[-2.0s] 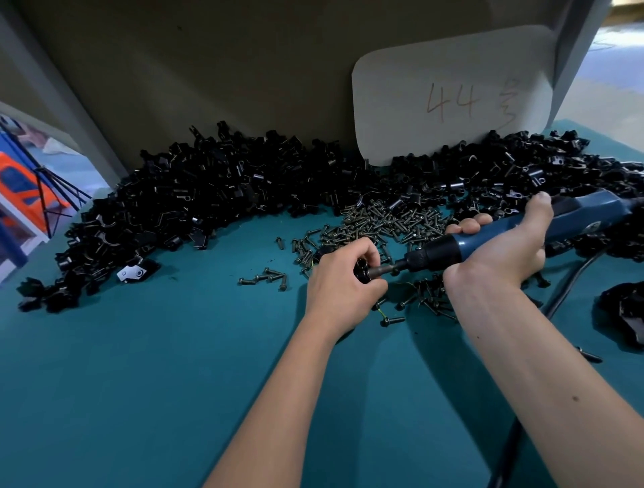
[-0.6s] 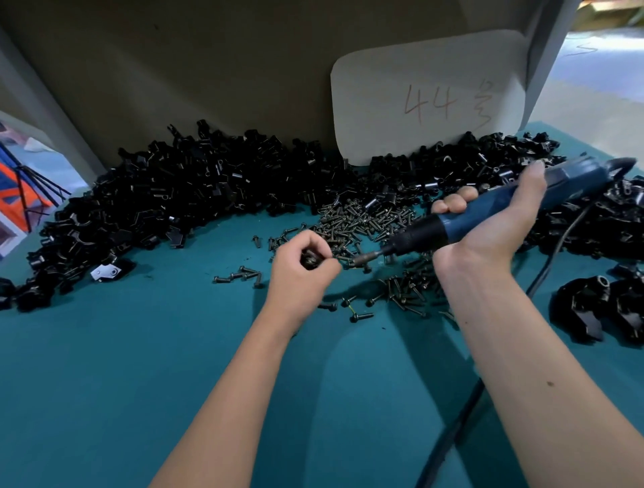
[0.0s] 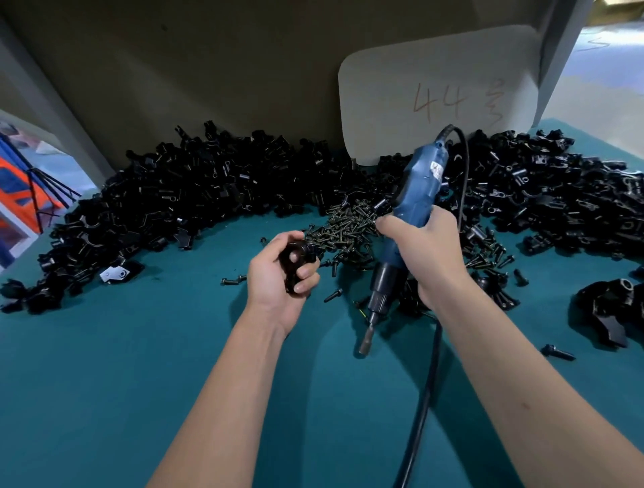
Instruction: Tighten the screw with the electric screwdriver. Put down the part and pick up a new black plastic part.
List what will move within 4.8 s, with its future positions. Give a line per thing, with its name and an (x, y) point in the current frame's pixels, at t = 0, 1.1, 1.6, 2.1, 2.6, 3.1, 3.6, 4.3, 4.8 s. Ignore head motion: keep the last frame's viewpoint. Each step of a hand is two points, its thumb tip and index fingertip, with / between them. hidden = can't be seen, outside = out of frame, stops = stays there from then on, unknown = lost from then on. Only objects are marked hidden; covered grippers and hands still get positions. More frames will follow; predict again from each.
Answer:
blue electric screwdriver: (404, 229) (400, 299) stops
black plastic clamp part: (296, 264) (498, 241) (599, 279) hidden hidden hidden hidden hidden hidden
black plastic clamp part: hidden hidden hidden hidden hidden (278, 201) (331, 244) (337, 236) (327, 241)
black plastic clamp half: hidden hidden hidden hidden hidden (378, 194) (375, 213) (351, 228) (336, 232)
left hand: (292, 239)/(302, 239) (532, 257)/(485, 207) (591, 287)/(577, 264) (465, 235)/(478, 232) (295, 217)/(283, 189) (282, 195)/(288, 197) (323, 240)/(322, 239) (344, 241)/(338, 225) (326, 231)/(329, 227)
right hand: (378, 225)/(395, 225) (493, 209)/(512, 249) (611, 252)/(580, 256) (538, 223)/(510, 212) (348, 219)/(346, 203) (357, 203)/(371, 185) (360, 221)/(351, 190) (355, 241)/(345, 216) (339, 239)/(333, 218)

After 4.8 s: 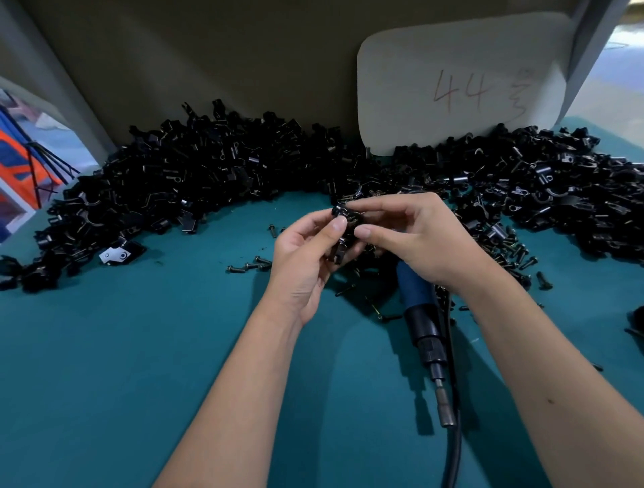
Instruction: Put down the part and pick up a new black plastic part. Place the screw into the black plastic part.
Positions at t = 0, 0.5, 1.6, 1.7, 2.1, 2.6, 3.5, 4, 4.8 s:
black plastic clamp part: (343, 232) (342, 232) (343, 230) (346, 232) (354, 237) (321, 226) (326, 230) (338, 238) (342, 233)
small metal screw: hidden hidden hidden hidden hidden hidden (363, 203) (357, 209) (349, 209)
left hand: (343, 221)/(346, 218) (339, 224)/(345, 219) (345, 239)/(342, 224) (350, 242)/(348, 227) (358, 242)/(357, 232) (317, 221)/(318, 217) (345, 231)/(332, 221) (357, 235)/(351, 224) (355, 237)/(349, 215)
right hand: (357, 231)/(350, 208) (356, 233)/(350, 203) (353, 217)/(361, 223) (355, 214)/(363, 223) (358, 213)/(380, 226) (370, 223)/(357, 215) (372, 207)/(367, 198) (363, 213)/(363, 203) (360, 210)/(352, 210)

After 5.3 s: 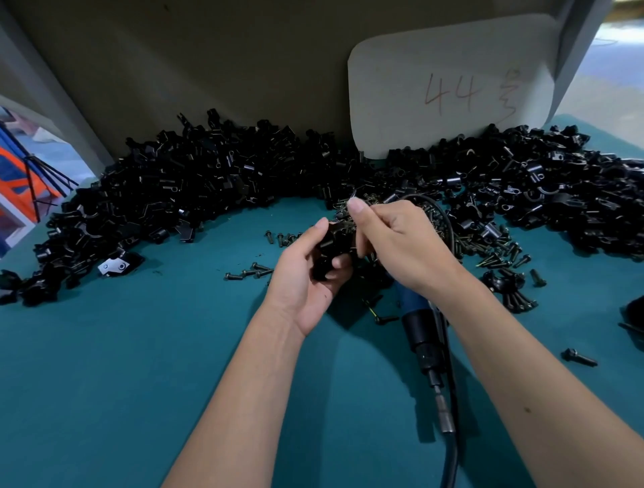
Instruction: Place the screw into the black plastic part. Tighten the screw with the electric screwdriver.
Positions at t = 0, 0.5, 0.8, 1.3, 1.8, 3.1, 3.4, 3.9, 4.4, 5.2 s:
blue electric screwdriver: (417, 310) (417, 310) (419, 305) (418, 235) (452, 213) (476, 205) stops
black plastic clamp part: (332, 249) (330, 258) (325, 253) (330, 255) (330, 275) (334, 288) stops
left hand: (333, 224)/(346, 231) (330, 223)/(346, 238) (325, 225)/(329, 248) (330, 229)/(333, 257) (334, 259)/(324, 272) (341, 277)/(332, 284) (340, 277)/(345, 281) (340, 276)/(335, 280) (341, 273)/(332, 281) (343, 271)/(334, 283)
right hand: (349, 203)/(366, 252) (330, 236)/(353, 248) (368, 255)/(422, 228) (411, 175)/(413, 198) (457, 145)/(455, 170) (469, 167)/(481, 176) (467, 166)/(484, 175) stops

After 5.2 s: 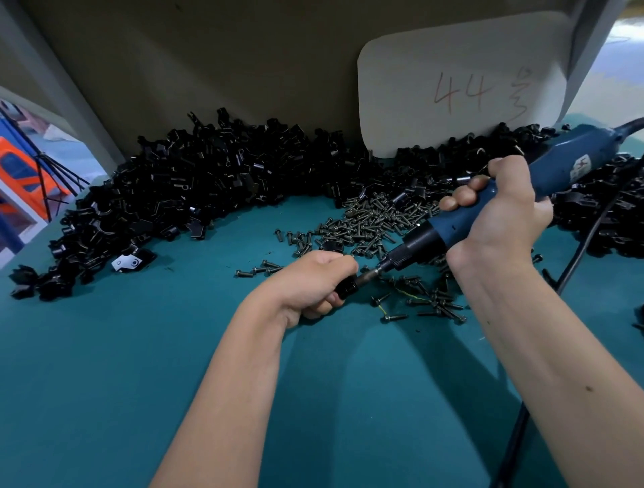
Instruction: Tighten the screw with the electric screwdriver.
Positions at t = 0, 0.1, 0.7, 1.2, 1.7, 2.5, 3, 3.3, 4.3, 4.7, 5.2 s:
blue electric screwdriver: (485, 206) (485, 203) (505, 208) (509, 205) (509, 209) (457, 218) (456, 209) (456, 208) (452, 215) (454, 214) (466, 209)
black plastic clamp part: (346, 286) (348, 285) (345, 267) (351, 267) (356, 263) (321, 251) (321, 253) (323, 253) (321, 253) (319, 252) (300, 240)
left hand: (353, 269)/(344, 281) (354, 271)/(347, 280) (358, 253)/(348, 270) (383, 265)/(361, 274) (395, 271)/(358, 268) (335, 256)/(332, 250) (334, 256)/(333, 248) (339, 256)/(338, 247) (334, 256)/(335, 240) (328, 255)/(325, 240) (319, 226)/(328, 236)
right hand: (478, 170)/(499, 178) (481, 161)/(494, 172) (532, 144)/(535, 171) (527, 145)/(535, 171) (521, 155)/(534, 175) (463, 173)/(460, 187) (457, 166)/(464, 177) (460, 165)/(464, 175) (453, 175)/(464, 184) (453, 174)/(469, 186) (490, 142)/(472, 172)

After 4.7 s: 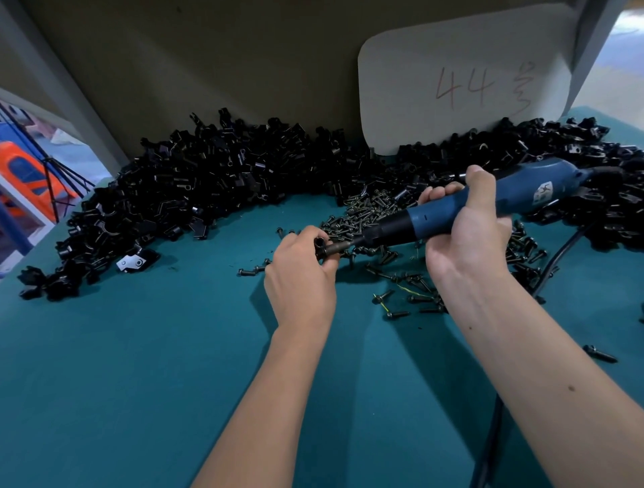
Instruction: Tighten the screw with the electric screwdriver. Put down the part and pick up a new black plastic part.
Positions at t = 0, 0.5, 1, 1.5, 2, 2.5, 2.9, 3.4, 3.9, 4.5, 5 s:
blue electric screwdriver: (455, 209) (468, 204) (396, 239) (393, 300) stops
black plastic clamp part: (321, 250) (301, 238) (318, 254) (375, 235) (630, 290) (643, 313) hidden hidden hidden hidden hidden
black plastic clamp half: hidden hidden hidden hidden hidden hidden (500, 230) (457, 206) (366, 202) (289, 224) (308, 232)
left hand: (329, 253)/(326, 237) (320, 223)/(329, 234) (310, 218)/(322, 244) (357, 213)/(379, 216) (621, 299)/(626, 274) (562, 276)/(598, 268) (471, 231)/(497, 215) (429, 215)/(444, 208) (351, 225)/(365, 207) (258, 187)/(225, 166) (299, 220)/(285, 198)
right hand: (454, 170)/(471, 181) (491, 136)/(473, 167) (373, 226)/(416, 210) (368, 199)/(382, 225) (618, 253)/(625, 262) (591, 224)/(554, 224) (516, 234)/(502, 220) (461, 185)/(431, 183) (362, 218)/(363, 190) (274, 239)/(268, 223) (307, 251)/(296, 243)

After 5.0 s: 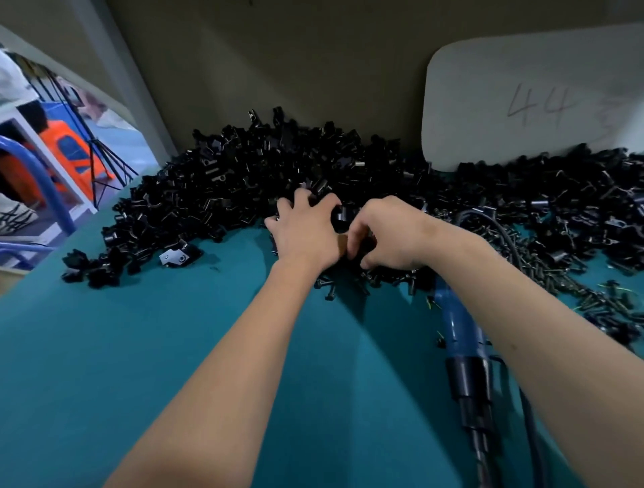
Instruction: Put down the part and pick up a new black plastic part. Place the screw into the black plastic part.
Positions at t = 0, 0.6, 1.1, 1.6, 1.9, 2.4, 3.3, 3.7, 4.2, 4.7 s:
black plastic clamp half: (364, 248) (468, 218) (484, 226) (472, 227) (467, 229) (452, 243) (473, 246) hidden hidden hidden
black plastic clamp part: hidden (396, 230) (425, 252) (406, 258) (404, 253) (434, 248) (461, 250) (447, 249) (431, 248) (457, 256)
small metal screw: hidden hidden hidden hidden hidden hidden hidden hidden (500, 363) (495, 227)
left hand: (352, 233)/(338, 206) (397, 217)/(372, 236) (428, 262)/(420, 239) (422, 267)/(435, 210) (404, 245)/(409, 217) (449, 265)/(433, 237) (466, 256)/(456, 238) (445, 247)/(438, 236) (427, 240)/(431, 237) (458, 256)/(445, 240)
right hand: (360, 267)/(349, 258) (478, 216)/(470, 205) (488, 229)/(478, 213) (488, 232)/(475, 209) (476, 235)/(474, 212) (459, 252)/(449, 227) (482, 249)/(467, 223) (544, 353)/(538, 336) (507, 371)/(516, 358) (503, 230)/(506, 239)

